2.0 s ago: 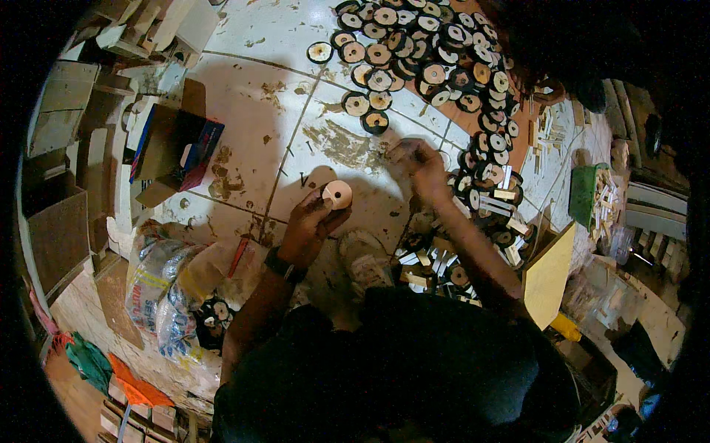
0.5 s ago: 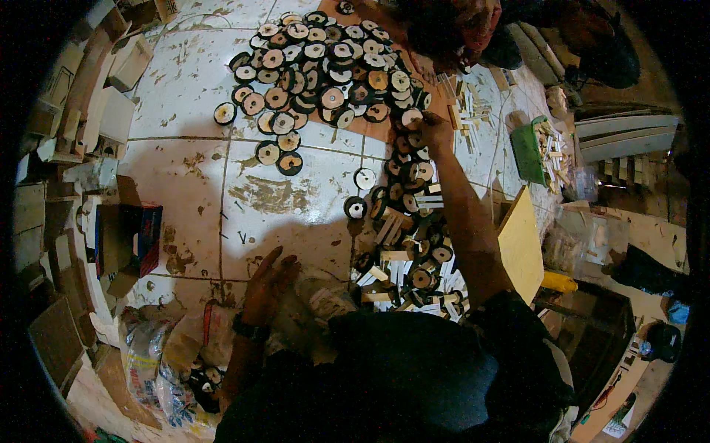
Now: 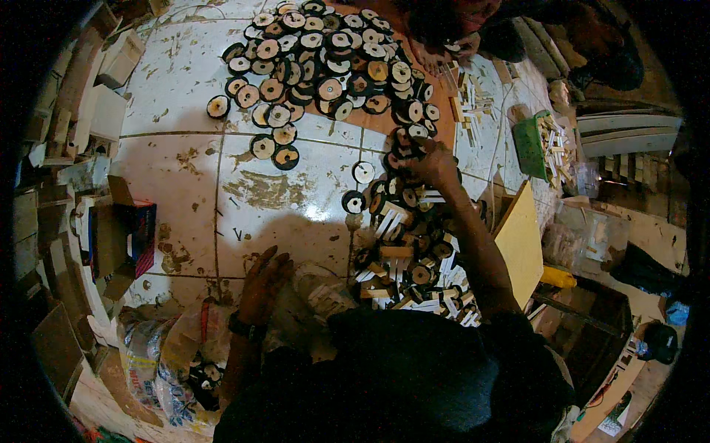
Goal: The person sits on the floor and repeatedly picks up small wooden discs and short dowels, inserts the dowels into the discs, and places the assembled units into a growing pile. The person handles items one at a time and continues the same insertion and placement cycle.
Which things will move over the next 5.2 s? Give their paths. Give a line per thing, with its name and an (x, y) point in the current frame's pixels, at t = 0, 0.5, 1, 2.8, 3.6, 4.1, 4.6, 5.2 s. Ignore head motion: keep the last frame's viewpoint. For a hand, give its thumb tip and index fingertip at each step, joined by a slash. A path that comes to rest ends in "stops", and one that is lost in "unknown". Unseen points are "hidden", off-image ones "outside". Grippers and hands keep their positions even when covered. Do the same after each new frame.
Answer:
black-rimmed white disc: (363, 172) (363, 172) (363, 172) (360, 175) (428, 125) (427, 120) hidden hidden
black-rimmed white disc: (353, 202) (353, 202) (353, 202) (353, 202) (353, 202) (349, 203) (279, 288) (259, 280)
left hand: (276, 267)/(277, 250) (272, 268)/(276, 253) (275, 267)/(277, 252) (273, 273)/(273, 258) (265, 276)/(266, 261) (270, 275)/(268, 259) (278, 291)/(278, 274) (250, 286)/(256, 273)
right hand: (409, 158)/(417, 139) (428, 111)/(436, 100) (398, 165)/(407, 138) (359, 180)/(354, 165) (409, 138)/(416, 116) (345, 204)/(336, 183) (282, 237)/(275, 226) (243, 238)/(240, 231)

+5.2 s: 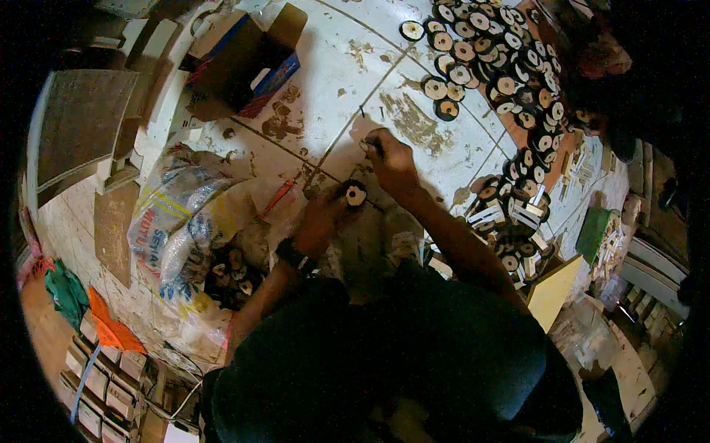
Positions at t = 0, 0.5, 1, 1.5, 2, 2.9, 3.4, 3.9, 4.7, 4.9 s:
black-rimmed white disc: (355, 195) (366, 183) (555, 153) hidden hidden hidden hidden hidden hidden hidden
black-rimmed wooden disc: hidden hidden hidden hidden hidden hidden hidden (498, 188) (556, 67) (531, 55)
left hand: (346, 195)/(352, 187) (365, 188)/(373, 182) (366, 175)/(374, 177) (361, 184)/(365, 179) (366, 188)/(369, 182) (359, 189)/(360, 182) (359, 190)/(362, 182) (359, 188)/(363, 181) (358, 191)/(361, 181) (349, 193)/(351, 184)
right hand: (367, 149)/(366, 141) (373, 198)/(375, 180) (554, 148)/(562, 146) (512, 166)/(527, 167) (497, 173)/(513, 165) (548, 127)/(560, 116) (547, 131)/(556, 125) (496, 196)/(498, 173) (558, 73)/(557, 73) (535, 61)/(542, 64)

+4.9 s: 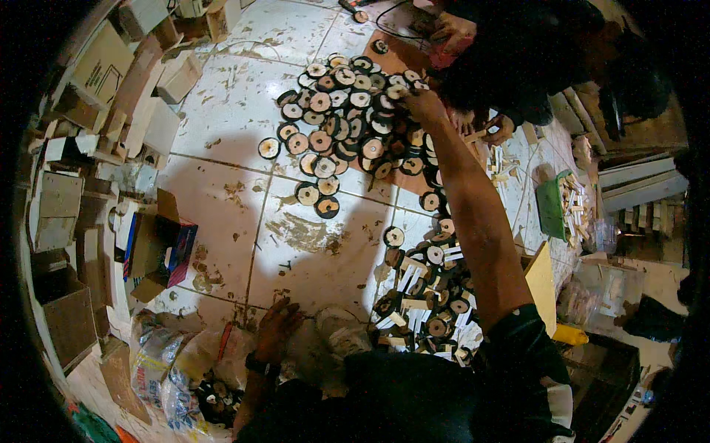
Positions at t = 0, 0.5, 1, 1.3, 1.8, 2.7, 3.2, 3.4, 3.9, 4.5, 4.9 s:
black-rimmed wooden disc: (394, 236) (394, 236) (411, 195) (405, 115) (411, 116) hidden hidden hidden hidden hidden hidden
black-rimmed wooden disc: hidden hidden hidden hidden hidden (447, 226) (447, 226) (445, 226) (454, 219) (402, 87) (347, 81)
right hand: (402, 97)/(412, 93) (406, 200)/(409, 188) (405, 205)/(416, 188) (402, 128)/(414, 106) (409, 124)/(417, 108) (452, 209)/(459, 206) (444, 224)/(458, 218) (442, 231)/(457, 224) (438, 223)/(448, 213) (403, 86)/(406, 88) (375, 83)/(388, 84)

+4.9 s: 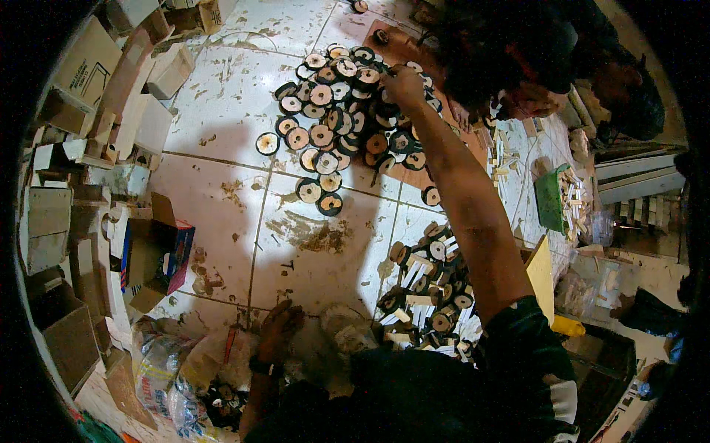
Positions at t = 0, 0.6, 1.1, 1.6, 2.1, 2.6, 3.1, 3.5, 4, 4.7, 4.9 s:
black-rimmed wooden disc: (432, 196) (432, 196) (427, 198) (398, 84) (368, 78) hidden hidden hidden hidden hidden hidden
black-rimmed wooden disc: hidden hidden hidden hidden hidden hidden hidden (288, 313) (315, 317) (312, 302) (309, 296)
left hand: (286, 313)/(288, 302) (285, 308)/(288, 300) (284, 308)/(287, 299) (285, 311)/(287, 300) (285, 312)/(290, 303) (285, 315)/(290, 306) (283, 315)/(291, 306) (289, 313)/(286, 302) (315, 316)/(314, 309) (308, 309)/(307, 295) (310, 307)/(306, 290)
right hand: (376, 75)/(389, 76) (451, 214)/(459, 209) (420, 205)/(434, 187) (385, 96)/(408, 80) (367, 67)/(380, 53) (386, 66)/(397, 55) (373, 72)/(388, 54) (368, 110)/(369, 101) (410, 239)/(411, 235) (431, 209)/(426, 198) (363, 267)/(359, 256)

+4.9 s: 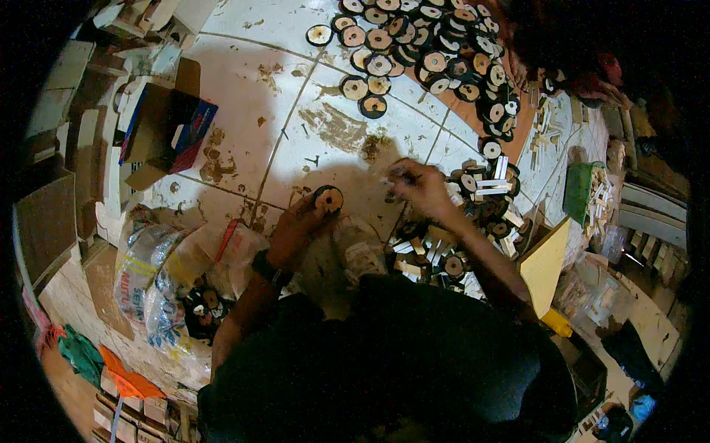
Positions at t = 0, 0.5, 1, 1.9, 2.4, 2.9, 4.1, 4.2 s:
black-rimmed wooden disc: (327, 200) (328, 201) (362, 143) hidden hidden hidden hidden hidden
black-rimmed white disc: (490, 148) (490, 148) (490, 148) (490, 149) (350, 197) (319, 225) (324, 230) (323, 230)
left hand: (327, 211)/(325, 194) (330, 210)/(331, 197) (327, 206)/(327, 185) (315, 215)/(321, 203) (319, 200)/(337, 195) (305, 207)/(325, 207) (310, 217)/(326, 214) (310, 217)/(325, 213)
right hand: (392, 181)/(391, 169) (337, 212)/(339, 203) (362, 145)/(362, 145) (479, 154)/(495, 147) (349, 215)/(353, 187) (486, 169)/(519, 169) (491, 242)/(491, 219) (484, 234)/(484, 211)

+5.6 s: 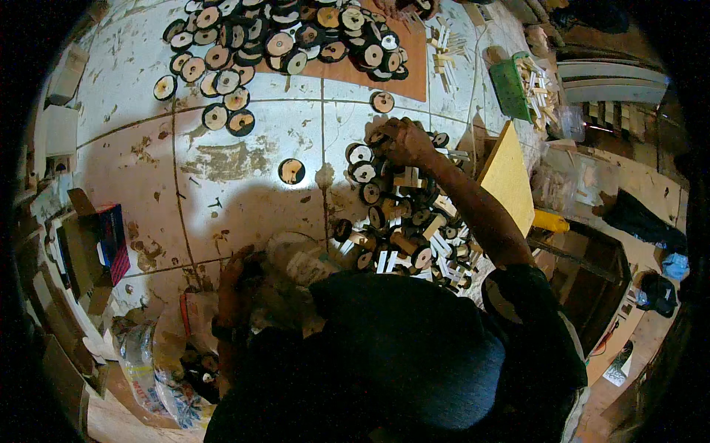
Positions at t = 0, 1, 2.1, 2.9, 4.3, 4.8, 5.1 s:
black-rimmed wooden disc: (382, 102) (382, 102) (369, 95) (330, 16) hidden hidden hidden
black-rimmed white disc: (359, 155) (359, 155) (359, 155) (359, 155) (357, 173) outside outside
left hand: (232, 260)/(249, 248) (239, 266)/(253, 254) (246, 268)/(260, 259) stops
right hand: (388, 145)/(385, 122) (443, 192)/(438, 184) (367, 92)/(368, 86) (326, 37)/(335, 30) (355, 178)/(351, 159) outside outside

